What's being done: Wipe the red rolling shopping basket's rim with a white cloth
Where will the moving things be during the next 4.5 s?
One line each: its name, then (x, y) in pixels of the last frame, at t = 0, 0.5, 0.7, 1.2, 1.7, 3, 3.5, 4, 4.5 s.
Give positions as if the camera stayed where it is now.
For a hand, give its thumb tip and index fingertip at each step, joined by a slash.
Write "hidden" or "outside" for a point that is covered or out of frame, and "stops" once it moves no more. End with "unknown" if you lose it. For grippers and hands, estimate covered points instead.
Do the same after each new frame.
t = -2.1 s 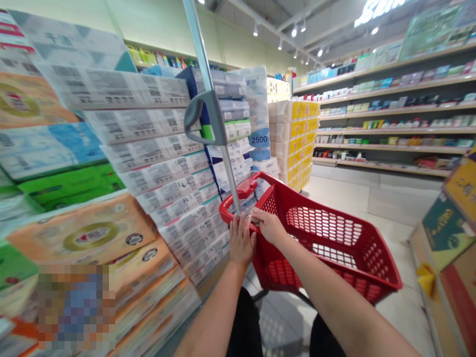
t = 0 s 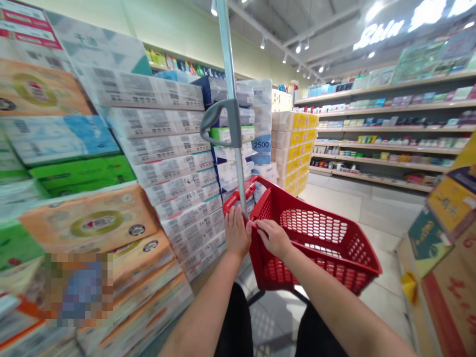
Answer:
white cloth: (257, 224) (273, 226) (263, 222) (278, 229) hidden (287, 239) (291, 240) stops
left hand: (249, 224)/(241, 210) (246, 223)/(244, 213) (248, 224)/(245, 214) (249, 224)/(245, 214) (249, 225)/(244, 214) (253, 226)/(248, 215) stops
right hand: (262, 231)/(254, 222) (259, 233)/(250, 222) (260, 229)/(254, 221) (259, 235)/(254, 220) (256, 235)/(258, 232) (262, 237)/(263, 224) stops

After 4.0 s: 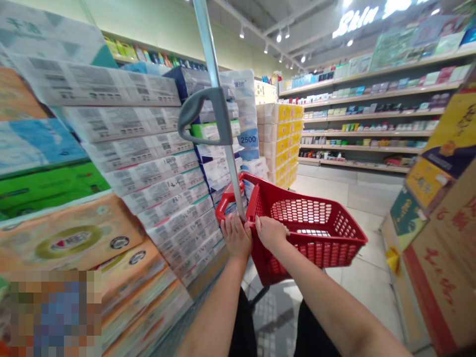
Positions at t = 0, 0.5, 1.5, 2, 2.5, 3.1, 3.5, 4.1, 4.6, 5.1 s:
white cloth: (285, 231) (287, 233) (286, 231) (273, 234) (270, 238) (270, 250) (275, 243) (288, 239) (286, 238) (275, 243)
left hand: (247, 224)/(239, 214) (248, 226)/(240, 215) (248, 226)/(240, 216) (249, 226)/(241, 215) (250, 226)/(242, 215) (250, 226)/(242, 215) (250, 226)/(241, 213) (274, 237)/(277, 223) (270, 232)/(270, 223) (263, 230)/(261, 226)
right hand: (259, 222)/(260, 227) (258, 227)/(258, 224) (260, 224)/(258, 224) (271, 245)/(260, 237) (265, 252)/(256, 247) (261, 260)/(253, 257) (271, 256)/(265, 252) (281, 249)/(276, 250) (280, 248)/(274, 244) (277, 254)/(271, 248)

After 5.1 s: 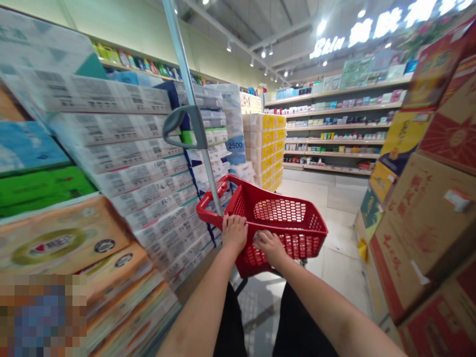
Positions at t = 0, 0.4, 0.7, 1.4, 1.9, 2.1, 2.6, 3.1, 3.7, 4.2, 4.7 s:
red rolling shopping basket: (268, 222) (267, 222) (266, 221) (265, 223) (265, 224) (264, 223) (263, 220) (252, 220) stops
white cloth: (259, 237) (250, 243) (252, 244) (262, 252) (264, 245) (268, 245) (272, 238) (254, 240) (253, 244) (254, 242) (245, 234)
left hand: (247, 224)/(246, 222) (245, 229)/(244, 221) (245, 229)/(246, 222) (244, 230)/(245, 224) (247, 233)/(247, 221) (262, 240)/(264, 225) (262, 234)/(257, 223) (246, 232)/(240, 220) (242, 233)/(238, 218) (237, 232)/(238, 219) (235, 235)/(236, 220)
right hand: (260, 247)/(255, 242) (251, 257)/(247, 253) (253, 258)/(249, 254) (263, 264)/(259, 260) (265, 257)/(260, 252) (266, 253)/(262, 250) (273, 247)/(267, 243) (255, 247)/(250, 244) (254, 254)/(252, 252) (251, 247)/(250, 246) (246, 245)/(244, 244)

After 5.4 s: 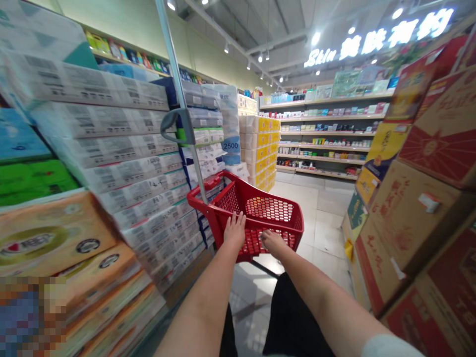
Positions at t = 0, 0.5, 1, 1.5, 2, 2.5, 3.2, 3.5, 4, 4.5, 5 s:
white cloth: (264, 236) (255, 227) (270, 237) (272, 232) (273, 219) (270, 223) (258, 222) (258, 221) (258, 220) (256, 228) (257, 227)
left hand: (239, 229)/(244, 216) (242, 229)/(247, 215) (241, 231)/(247, 216) (244, 232)/(252, 217) (261, 237)/(267, 221) (249, 233)/(252, 217) (248, 237)/(251, 222) stops
right hand: (262, 238)/(260, 239) (258, 236)/(254, 232) (270, 242)/(268, 243) (272, 238)/(269, 237) (276, 227)/(269, 221) (275, 228)/(266, 219) (263, 228)/(258, 224) (260, 225)/(257, 226) (259, 228)/(256, 226) (260, 230)/(257, 224) (258, 232)/(256, 228)

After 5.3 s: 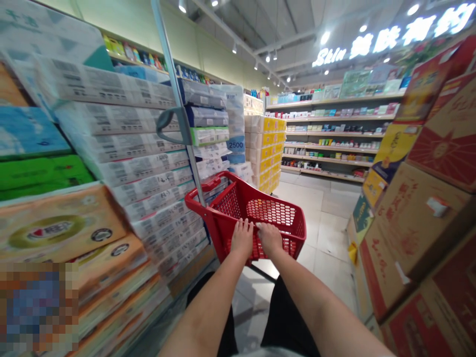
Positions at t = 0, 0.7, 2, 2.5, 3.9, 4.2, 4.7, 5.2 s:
right hand: (261, 228)/(260, 224) (261, 227)/(259, 224) (266, 227)/(266, 228) (267, 229)/(268, 229) (261, 229)/(261, 227) stops

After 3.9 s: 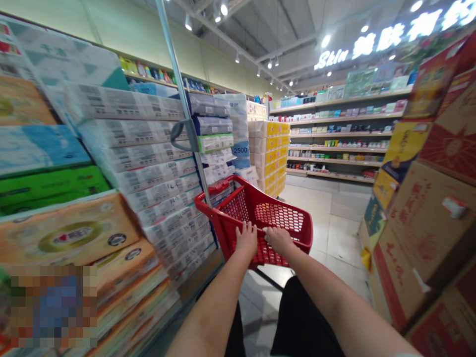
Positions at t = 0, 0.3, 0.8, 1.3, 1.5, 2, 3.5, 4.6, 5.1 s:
white cloth: (266, 232) (263, 228) (263, 231) (264, 231) (267, 237) (263, 233) (263, 233) (270, 231) (274, 241)
right hand: (267, 234)/(267, 232) (266, 229)/(264, 230) (263, 232)/(265, 233) (267, 235)/(266, 232) (267, 232)/(267, 232) (265, 230)/(266, 232) (266, 233)/(266, 231) (277, 244)/(265, 237) (274, 250)/(266, 246)

